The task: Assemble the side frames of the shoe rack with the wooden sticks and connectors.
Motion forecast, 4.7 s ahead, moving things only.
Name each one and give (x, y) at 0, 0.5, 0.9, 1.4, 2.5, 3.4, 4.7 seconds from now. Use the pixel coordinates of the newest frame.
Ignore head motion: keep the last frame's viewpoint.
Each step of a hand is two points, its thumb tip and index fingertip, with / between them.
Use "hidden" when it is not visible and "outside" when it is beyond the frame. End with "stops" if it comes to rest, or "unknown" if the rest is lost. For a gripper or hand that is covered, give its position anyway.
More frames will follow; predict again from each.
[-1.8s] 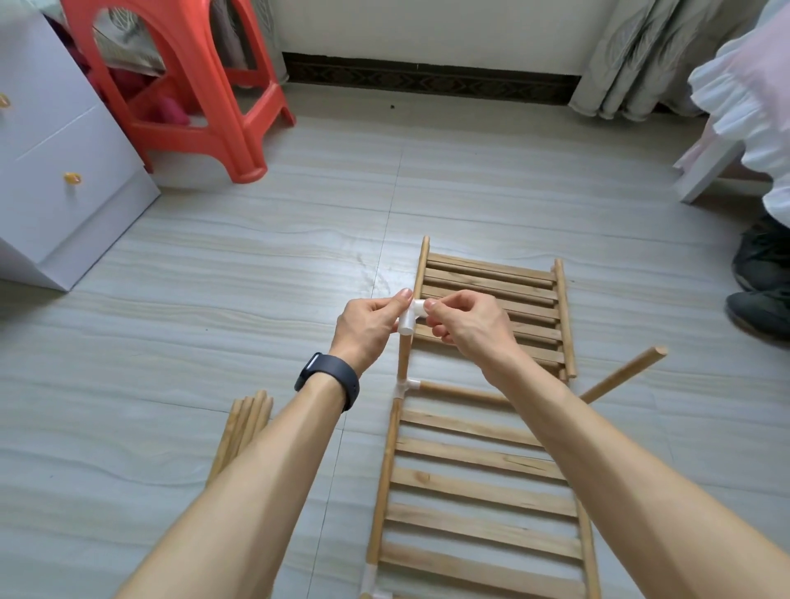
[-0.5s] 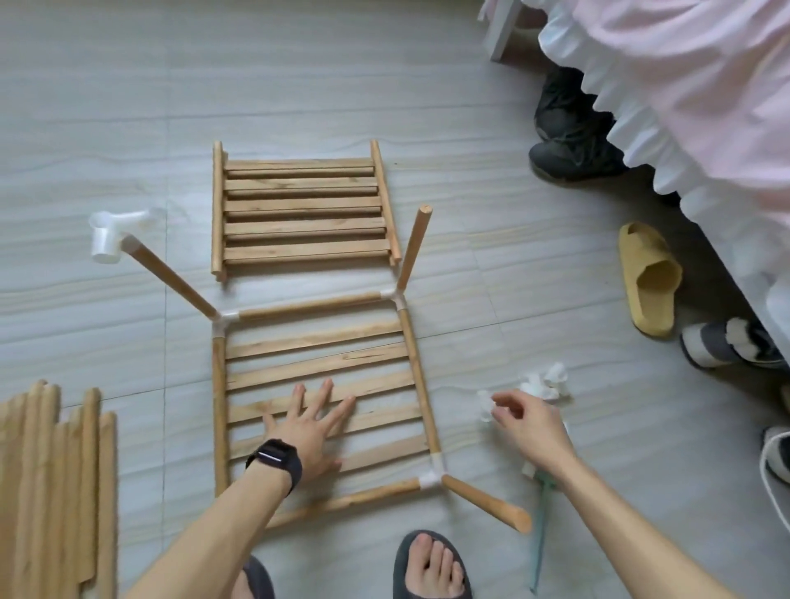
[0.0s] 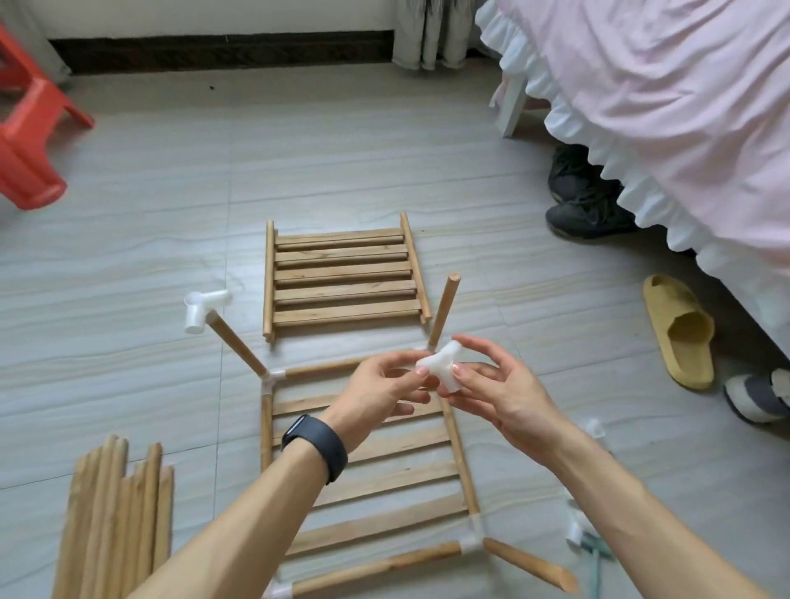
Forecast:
white plastic corner connector: (442, 364) (432, 338) (462, 278) (469, 262) (445, 269) stops
white plastic corner connector: hidden hidden hidden hidden hidden (572, 463) (568, 587)
left hand: (428, 366)/(435, 358) (421, 335)/(427, 336) (339, 276)/(341, 257) (196, 293)/(222, 289) (173, 298)/(162, 281) (398, 561)/(383, 468) (385, 561)/(377, 489)
right hand: (453, 366)/(453, 338) (437, 338)/(457, 346) (465, 272)/(464, 272) (476, 254)/(470, 256) (519, 308)/(506, 315) (569, 475)/(574, 462) (573, 559)/(552, 555)

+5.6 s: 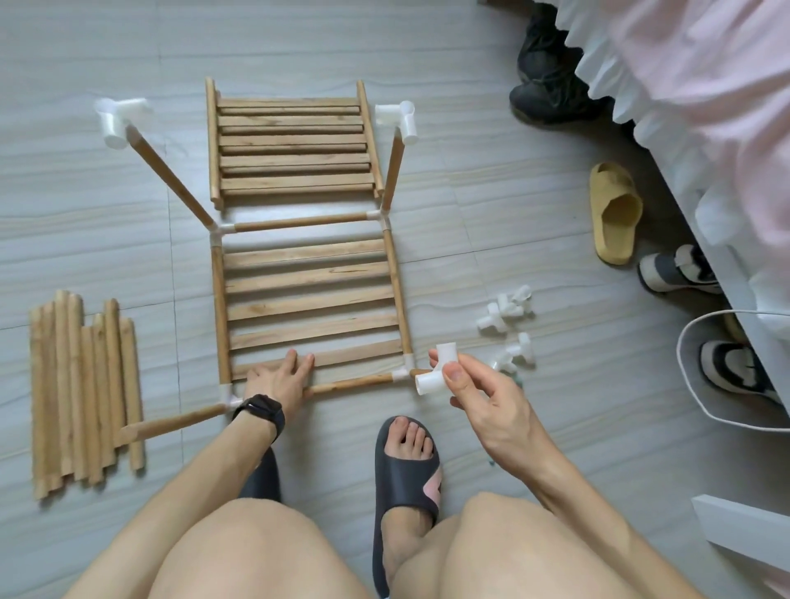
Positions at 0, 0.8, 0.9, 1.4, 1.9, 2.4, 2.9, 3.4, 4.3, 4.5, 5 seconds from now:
white plastic corner connector: (438, 371) (454, 338) stops
white plastic corner connector: hidden (505, 361) (497, 365) (437, 239) (126, 336) (109, 409) (136, 403) (153, 409) (148, 409) (155, 403) (155, 403)
left hand: (302, 385)/(310, 350) (295, 384)/(314, 348) (295, 386)/(312, 350) (323, 320)/(330, 311) (65, 332)/(113, 308) (71, 425)/(100, 414) (97, 415)/(150, 394) (131, 412)/(167, 414) (120, 417)/(178, 404) (56, 410)/(112, 389) (59, 437)/(29, 433)
right hand: (450, 359)/(439, 372) (501, 359)/(508, 350) (497, 359)/(498, 355) (464, 247)/(459, 231) (118, 313)/(100, 302) (133, 408)/(143, 411) (160, 410)/(172, 410) (169, 415)/(181, 418) (162, 417)/(181, 422) (191, 378)/(207, 366) (272, 345)/(267, 305)

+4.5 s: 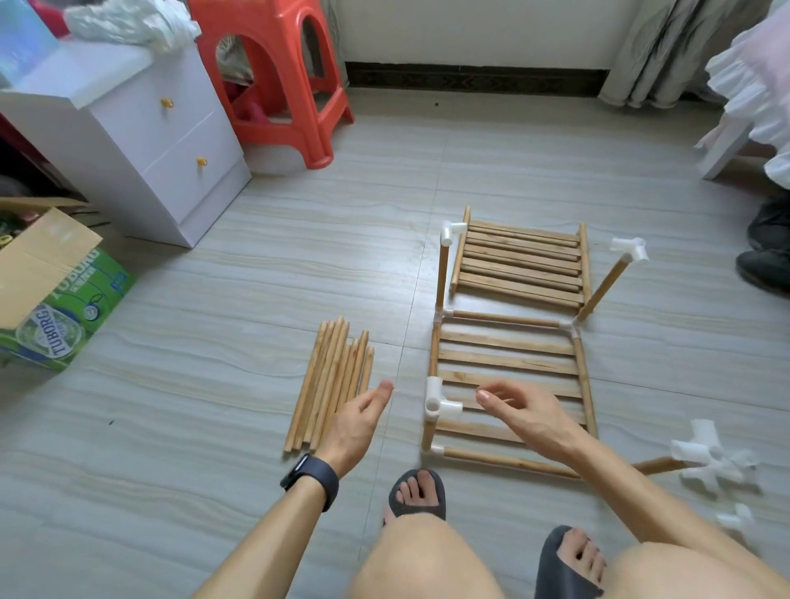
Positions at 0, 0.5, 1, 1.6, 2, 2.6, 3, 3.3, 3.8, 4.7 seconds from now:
white plastic corner connector: (438, 400) (438, 400) (438, 400) (438, 400) (441, 400) (450, 412) (453, 409) (451, 410) (455, 409) hidden
round wooden stick: (305, 387) (308, 375) (306, 379) (585, 352) (613, 450) (600, 439) (590, 425) (606, 423) (618, 434) (571, 422)
left hand: (395, 382)/(395, 386) (311, 411)/(293, 401) (304, 405)/(296, 403) (472, 344)/(488, 308) (445, 379)/(449, 380) (448, 384)/(445, 363) (449, 384)/(452, 379) (445, 381)/(449, 377) (448, 378)/(450, 378) (457, 366)/(459, 350)
right hand: (478, 393)/(471, 392) (473, 404)/(476, 371) (470, 413)/(476, 383) (572, 325)/(548, 342) (608, 428)/(597, 444) (597, 417)/(591, 434) (584, 406)/(572, 421) (597, 402)/(587, 417) (607, 414)/(600, 427) (578, 419)/(553, 438)

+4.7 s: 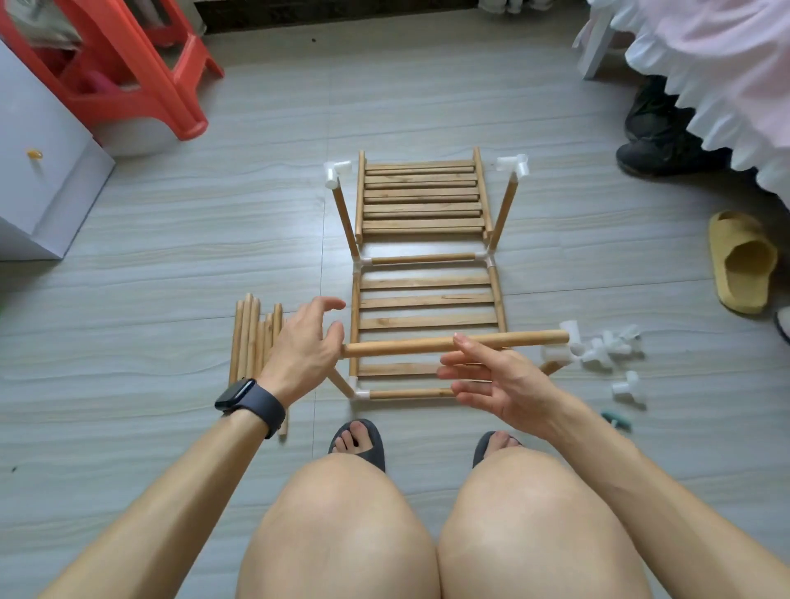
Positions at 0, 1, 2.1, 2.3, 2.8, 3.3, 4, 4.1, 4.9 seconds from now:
white plastic corner connector: (567, 343) (576, 354) (555, 339) (553, 340) (555, 328) hidden hidden hidden hidden
white plastic corner connector: hidden (322, 332) (320, 344) (325, 347) (333, 362) (310, 353) stops
round wooden stick: (456, 343) (418, 350) (426, 351) (429, 354) (437, 349) (402, 411) stops
round wooden stick: (236, 346) (236, 346) (236, 346) (236, 346) (236, 346) (236, 346) (238, 356) (237, 358) (397, 201)
left hand: (342, 317)/(345, 300) (533, 349)/(509, 338) (317, 308)/(331, 314) (310, 312)/(330, 314) (314, 326)/(331, 327) (295, 306)/(312, 312) (239, 375)/(227, 372) (238, 377)/(228, 378) (341, 228)/(340, 217)
right hand: (455, 340)/(442, 363) (579, 316)/(566, 354) (537, 316)/(538, 349) (522, 327)/(537, 345) (532, 327)/(545, 335) (506, 309)/(514, 291) (369, 331)/(362, 306) (373, 338)/(363, 312) (385, 185)/(371, 207)

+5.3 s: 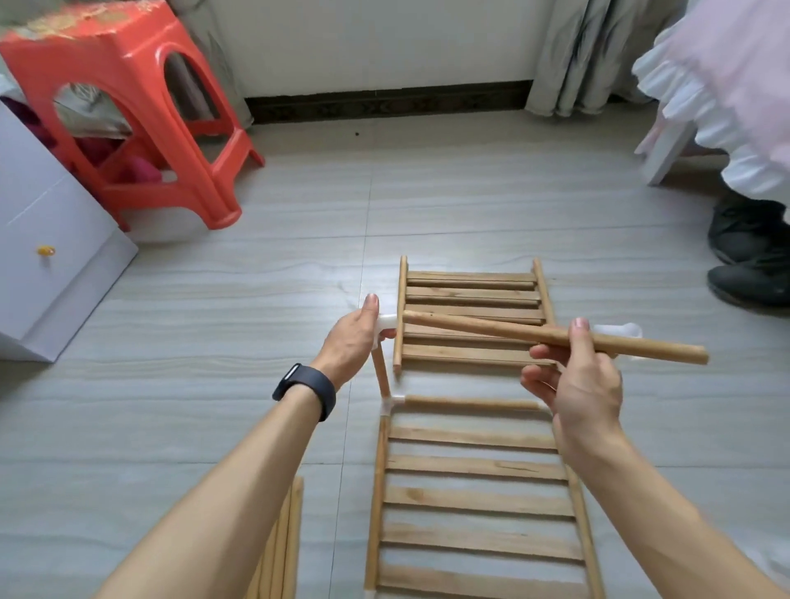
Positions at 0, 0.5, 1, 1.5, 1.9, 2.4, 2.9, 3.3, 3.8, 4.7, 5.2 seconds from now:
white plastic corner connector: (384, 324) (367, 345) (362, 349) (341, 351) stops
white plastic corner connector: (621, 333) (621, 333) (621, 333) (587, 334) (607, 328) (596, 332) (579, 337) (585, 353) (595, 352) stops
round wooden stick: (555, 336) (523, 351) (487, 331) (492, 325) (487, 335) (494, 337) (472, 338) (466, 348) stops
slatted wooden shelf panel: (474, 312) (474, 312) (474, 312) (474, 312) (474, 312) (474, 312) (474, 312) (474, 312) (474, 312) (567, 236) (555, 292)
left hand: (374, 293)/(394, 324) (356, 315)/(376, 351) (350, 320)/(371, 363) (557, 320)/(551, 287) (551, 332)/(549, 322) (441, 300)/(428, 292) (373, 311)/(385, 336) (417, 313)/(404, 305) (555, 323)/(534, 329) (562, 331)/(523, 346) (336, 370)/(351, 361)
right hand: (581, 317)/(546, 336) (548, 330)/(520, 354) (498, 309)/(479, 334) (604, 303)/(580, 319) (621, 299)/(591, 331) (611, 302)/(572, 337) (592, 310)/(551, 338) (583, 326)/(553, 340) (569, 345)/(588, 346) (691, 252)/(672, 279) outside

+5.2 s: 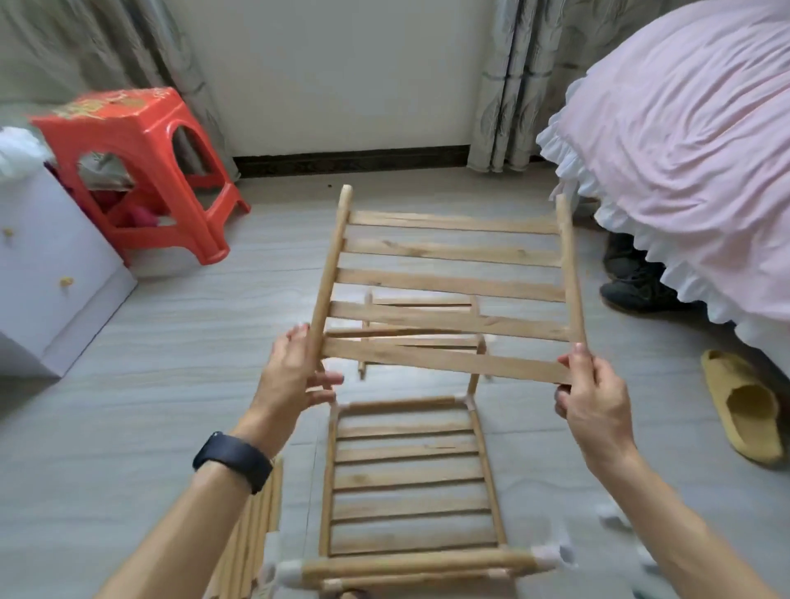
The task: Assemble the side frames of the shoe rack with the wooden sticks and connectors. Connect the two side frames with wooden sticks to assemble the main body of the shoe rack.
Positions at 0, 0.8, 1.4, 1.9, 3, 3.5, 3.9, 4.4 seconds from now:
white plastic corner connector: (281, 569) (281, 569) (281, 569) (281, 569) (287, 555) (290, 561) (291, 568) (292, 553)
slatted wooden shelf panel: (449, 290) (403, 422) (407, 427) (408, 431) (407, 425) (405, 426) (401, 425) (397, 420)
left hand: (302, 324)/(312, 326) (274, 509)/(280, 482) (277, 511)/(290, 500) (278, 493)/(293, 517) (263, 553)/(301, 551) (267, 557)/(301, 542) (263, 569)/(289, 552) (258, 552)/(284, 545)
right hand: (578, 341)/(557, 361) (534, 468)/(516, 470) (544, 479)/(529, 504) (538, 474)/(525, 501) (532, 459)/(522, 500) (534, 461)/(526, 494) (530, 460)/(523, 495) (527, 452)/(520, 486)

